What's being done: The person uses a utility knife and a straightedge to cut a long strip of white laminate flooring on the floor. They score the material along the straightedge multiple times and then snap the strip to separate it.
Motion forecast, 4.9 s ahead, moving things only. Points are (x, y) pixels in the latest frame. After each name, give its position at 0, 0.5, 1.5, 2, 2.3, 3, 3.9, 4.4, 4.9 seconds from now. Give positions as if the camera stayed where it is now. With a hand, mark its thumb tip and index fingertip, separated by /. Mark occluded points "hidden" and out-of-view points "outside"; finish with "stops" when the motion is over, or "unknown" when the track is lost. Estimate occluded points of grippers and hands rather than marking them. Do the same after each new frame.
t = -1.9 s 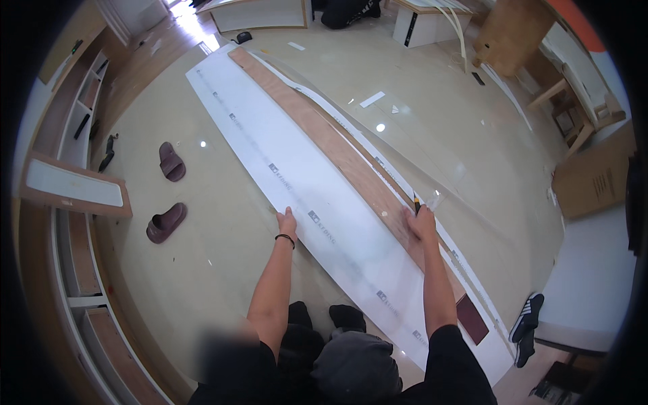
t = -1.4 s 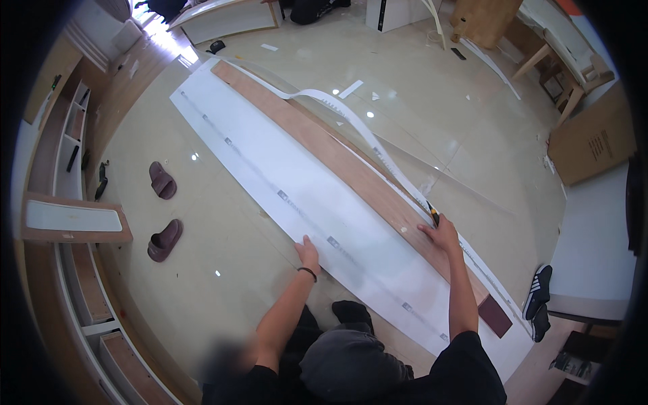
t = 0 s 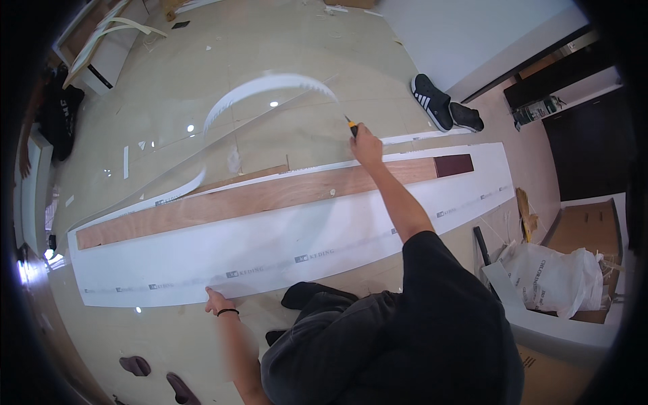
yellow and black utility knife: (352, 127) (430, 153) (240, 167) (249, 150) (286, 145) (278, 152) (196, 206) (169, 218) (173, 228)
long wooden straightedge board: (278, 193) (278, 193) (180, 213) (187, 205) (197, 201) (207, 212) (160, 228) (142, 234) (145, 238)
large white laminate sheet: (289, 241) (242, 246) (202, 248) (208, 247) (222, 243) (224, 255) (169, 274) stops
left hand: (206, 285)/(210, 304) (221, 285)/(222, 304) (216, 271)/(217, 294) (217, 281)/(224, 287) (250, 275)/(261, 283) (217, 300)/(227, 304) (153, 322)/(154, 328) (156, 328)/(151, 335) (151, 332)/(150, 340)
right hand: (354, 137)/(361, 131) (422, 165)/(434, 156) (241, 189)/(249, 166) (257, 163)/(260, 150) (288, 157)/(290, 151) (274, 170)/(277, 154) (205, 229)/(195, 199) (178, 240)/(165, 209) (182, 246)/(170, 211)

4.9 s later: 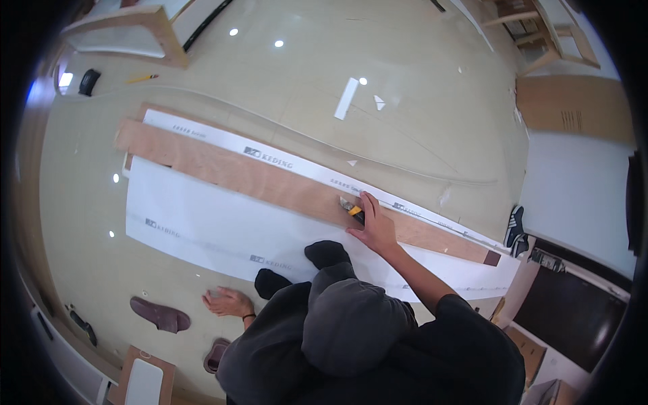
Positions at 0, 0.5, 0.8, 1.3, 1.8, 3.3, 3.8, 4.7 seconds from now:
yellow and black utility knife: (353, 211) (390, 220) (390, 223) (393, 227) (393, 227) (401, 230) stops
long wooden straightedge board: (309, 198) (325, 204) (328, 208) (326, 210) (325, 208) (278, 191) (319, 205) (317, 205)
left hand: (215, 286)/(204, 291) (104, 139)/(90, 138) (151, 130)/(122, 146) (153, 132)/(123, 150) (154, 130)/(123, 147) (138, 131)/(123, 156) (132, 132)/(122, 155) (131, 134)/(117, 157)
right hand: (352, 232)/(365, 195) (386, 241)/(396, 209) (387, 240)/(398, 210) (388, 242)/(399, 212) (389, 244)/(399, 211) (396, 246)/(406, 214) stops

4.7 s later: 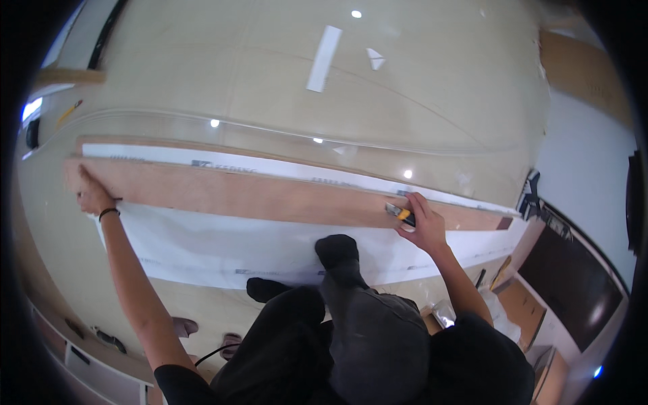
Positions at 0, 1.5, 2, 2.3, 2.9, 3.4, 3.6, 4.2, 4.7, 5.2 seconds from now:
yellow and black utility knife: (403, 215) (98, 151) (95, 152) (141, 154) (251, 171) (96, 150) (94, 152) (124, 154) (203, 165) (92, 150)
long wooden straightedge board: (302, 201) (180, 189) (197, 195) (201, 197) (201, 192) (182, 190) (180, 190) (196, 198) (194, 190) (189, 192)
left hand: (83, 165)/(82, 189) (104, 167)/(90, 169) stops
right hand: (401, 229)/(409, 196) (105, 163)/(107, 144) (103, 168)/(106, 149) (148, 162)/(153, 151) (255, 180)/(256, 166) (101, 161)/(106, 143) (101, 165)/(105, 146) (130, 162)/(135, 149) (205, 174)/(216, 162) (99, 163)/(103, 141)

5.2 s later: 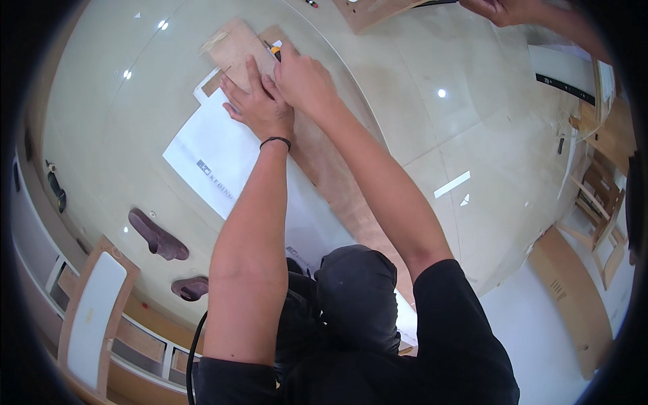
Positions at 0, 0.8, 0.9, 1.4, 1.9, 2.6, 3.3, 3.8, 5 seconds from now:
yellow and black utility knife: (275, 52) (301, 92) (315, 112) (367, 192) (296, 67) (270, 53) (342, 154) (337, 129) (292, 85)
right hand: (273, 73)/(291, 58) (301, 102)/(314, 101) (317, 122)/(327, 121) (367, 202)/(375, 197) (299, 87)/(310, 83) (262, 77)/(284, 62) (344, 164)/(354, 162) (339, 145)/(350, 143) (285, 98)/(302, 95)

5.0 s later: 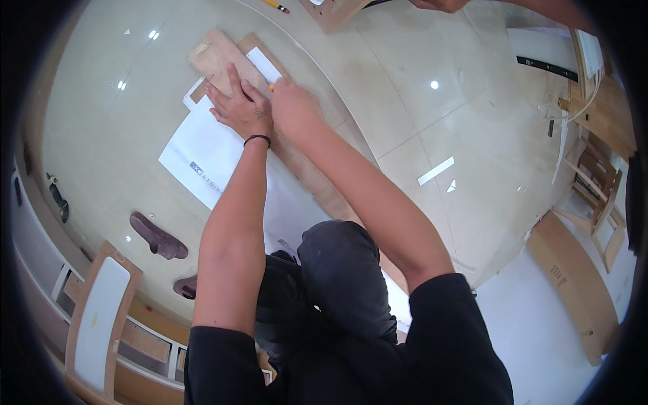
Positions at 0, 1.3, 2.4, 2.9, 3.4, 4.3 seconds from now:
yellow and black utility knife: (271, 87) (382, 251) (320, 144) (330, 160) (388, 243) (336, 151)
long wooden straightedge board: (318, 184) (350, 218) stops
left hand: (245, 80)/(230, 64) (228, 73)/(203, 64) (321, 175)/(300, 157) (319, 176)/(305, 156) stops
right hand: (266, 99)/(282, 95) (372, 259)/(385, 249) (326, 162)/(331, 153) (329, 179)/(340, 171) (391, 251)/(393, 247) (337, 165)/(344, 157)

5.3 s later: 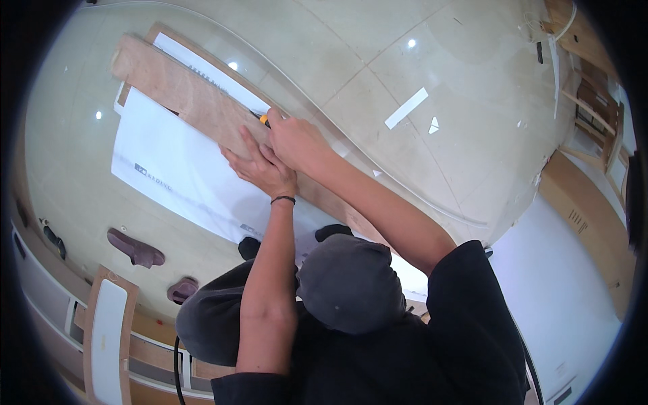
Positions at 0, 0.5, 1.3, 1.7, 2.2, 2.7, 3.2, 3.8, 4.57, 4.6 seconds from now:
yellow and black utility knife: (263, 119) (334, 177) (374, 195) (264, 111) (254, 106) (290, 132) (376, 203) (385, 201) (265, 119) (265, 120)
right hand: (267, 145)/(277, 126) (338, 186)/(346, 180) (372, 204)/(381, 196) (269, 122)/(280, 116) (265, 119)/(270, 110) (300, 144)/(302, 134) (380, 213)/(385, 206) (383, 211)/(390, 204) (278, 134)/(281, 124) (278, 133)/(281, 124)

